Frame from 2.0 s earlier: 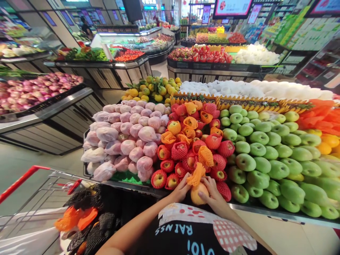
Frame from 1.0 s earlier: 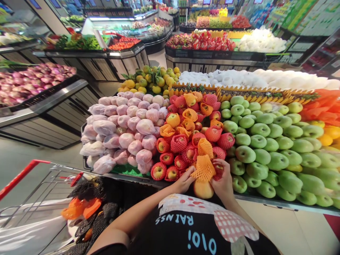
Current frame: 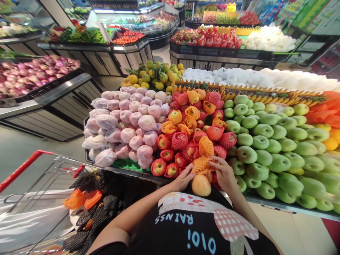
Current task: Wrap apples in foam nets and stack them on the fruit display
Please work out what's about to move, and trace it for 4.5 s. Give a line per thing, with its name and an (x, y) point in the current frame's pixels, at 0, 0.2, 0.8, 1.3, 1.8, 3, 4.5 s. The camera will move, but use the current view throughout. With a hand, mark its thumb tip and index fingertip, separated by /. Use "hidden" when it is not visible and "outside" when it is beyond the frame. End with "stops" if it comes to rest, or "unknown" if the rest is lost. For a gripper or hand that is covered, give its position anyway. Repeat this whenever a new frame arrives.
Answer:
yellowish-red apple: (201, 185) (201, 185) (195, 180) (194, 166) (187, 158) (203, 164) (197, 160)
orange foam net: (202, 166) (207, 164) (206, 158) (205, 159) (194, 156) (194, 170) (198, 160)
left hand: (197, 173)/(196, 173) (199, 179)/(199, 174) (190, 191)/(207, 171) (200, 179)/(196, 158) (192, 163)/(186, 147) (190, 163)/(189, 163) (201, 171)/(196, 148)
right hand: (215, 165)/(206, 164) (211, 164)/(211, 156) (209, 171)/(207, 152) (203, 172)/(197, 161) (198, 179)/(191, 172) (194, 175)/(206, 154) (209, 162)/(204, 161)

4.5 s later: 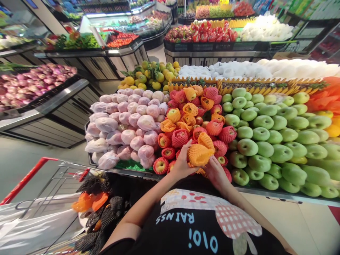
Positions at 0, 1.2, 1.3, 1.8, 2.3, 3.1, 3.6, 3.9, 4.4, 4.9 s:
yellowish-red apple: (197, 155) (196, 166) (196, 164) (186, 159) (197, 134) (207, 108) (210, 112) stops
orange foam net: (198, 155) (196, 167) (196, 164) (189, 159) (199, 134) (209, 109) (211, 113) stops
left hand: (202, 166)/(195, 143) (190, 157)/(191, 156) (190, 160)/(191, 156) (197, 171)/(189, 151) unknown
right hand: (209, 156)/(205, 156) (206, 158)/(207, 162) (206, 157)/(207, 161) (200, 166)/(204, 165) (207, 161)/(212, 149) (215, 164)/(227, 154) stops

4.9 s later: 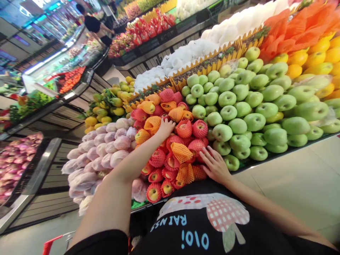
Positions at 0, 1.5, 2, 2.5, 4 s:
red apple: hidden (142, 165) hidden hidden (160, 181)
orange foam net: (181, 152) (178, 152) (167, 155) (168, 162) (180, 187)
left hand: (172, 132)/(175, 125) (145, 176)/(144, 157) unknown
right hand: (204, 164)/(199, 152) (173, 150)/(171, 144) (167, 152)/(167, 153) (171, 155)/(173, 154) (179, 181)/(180, 174)

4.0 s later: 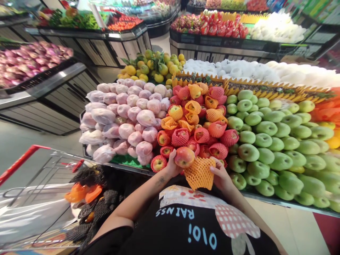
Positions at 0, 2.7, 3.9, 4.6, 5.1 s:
red apple: (184, 157) (195, 154) (205, 163) (204, 165) (206, 166)
orange foam net: (200, 173) (195, 155) (206, 163) (204, 166) (206, 167)
left hand: (175, 149)/(191, 154) (192, 148)/(199, 145) (205, 176)/(205, 169) (196, 163)/(196, 163) (200, 175)/(197, 166)
right hand: (208, 168)/(206, 163) (207, 164)/(205, 158) (200, 166)/(209, 152) (200, 169)/(207, 154) (198, 171)/(209, 155)

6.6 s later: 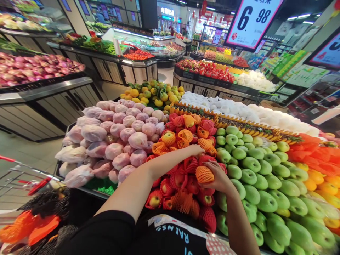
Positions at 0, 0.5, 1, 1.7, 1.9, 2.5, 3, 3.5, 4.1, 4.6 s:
red apple: (205, 174) (207, 171) (204, 137) (206, 142) stops
orange foam net: (205, 174) (207, 171) (204, 137) (206, 142) stops
red apple: hidden (187, 136) (145, 149) (149, 150) (147, 152) (137, 157) (163, 173) (175, 211) (192, 223) (181, 215)
orange foam net: (182, 201) (182, 201) (182, 201) (182, 201) (182, 201) (182, 201) (181, 201) (196, 209) (212, 223) (191, 221)
left hand: (197, 160)/(204, 155) (186, 146)/(187, 126) (142, 159)/(139, 140) (139, 156)/(144, 141) (135, 156)/(142, 144) (123, 158)/(130, 152) (154, 177)/(163, 171) (167, 206)/(181, 206) (184, 225)/(195, 215) (179, 224)/(182, 201)
right hand: (200, 185)/(201, 165) (201, 181)/(202, 166) (199, 143)/(209, 132) (201, 160)/(201, 149) (200, 164)/(200, 150) (201, 161)/(200, 149) (183, 204)/(183, 193) (197, 208)/(195, 205) (211, 229)/(211, 227) (187, 232)/(186, 232)

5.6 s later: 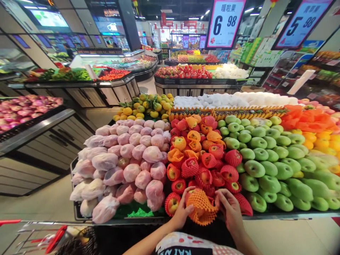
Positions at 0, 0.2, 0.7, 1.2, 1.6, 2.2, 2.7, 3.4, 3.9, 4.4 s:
red apple: (197, 202) (193, 200) (190, 194) (195, 199) (195, 192) (200, 185) (206, 190) (200, 194) (200, 189) (198, 195)
orange foam net: (202, 208) (200, 211) (195, 201) (195, 196) (193, 193) (200, 183) (205, 189) (199, 192) (200, 185) (199, 193)
left hand: (193, 207)/(195, 189) (194, 211)/(195, 189) (185, 199)/(190, 189) (195, 203)/(195, 187) (188, 189)/(196, 185) (197, 197)/(195, 175) (202, 201)/(195, 198) (193, 179)/(189, 184) (206, 199)/(197, 179) (204, 208)/(199, 186)
right hand: (216, 195)/(212, 196) (201, 197)/(199, 191) (202, 201)/(203, 196) (196, 181)/(199, 184) (199, 176)/(200, 182) (204, 193)/(202, 182) (204, 199)/(208, 180) (195, 205)/(196, 185) (205, 184)/(202, 182) (202, 188)/(205, 192)

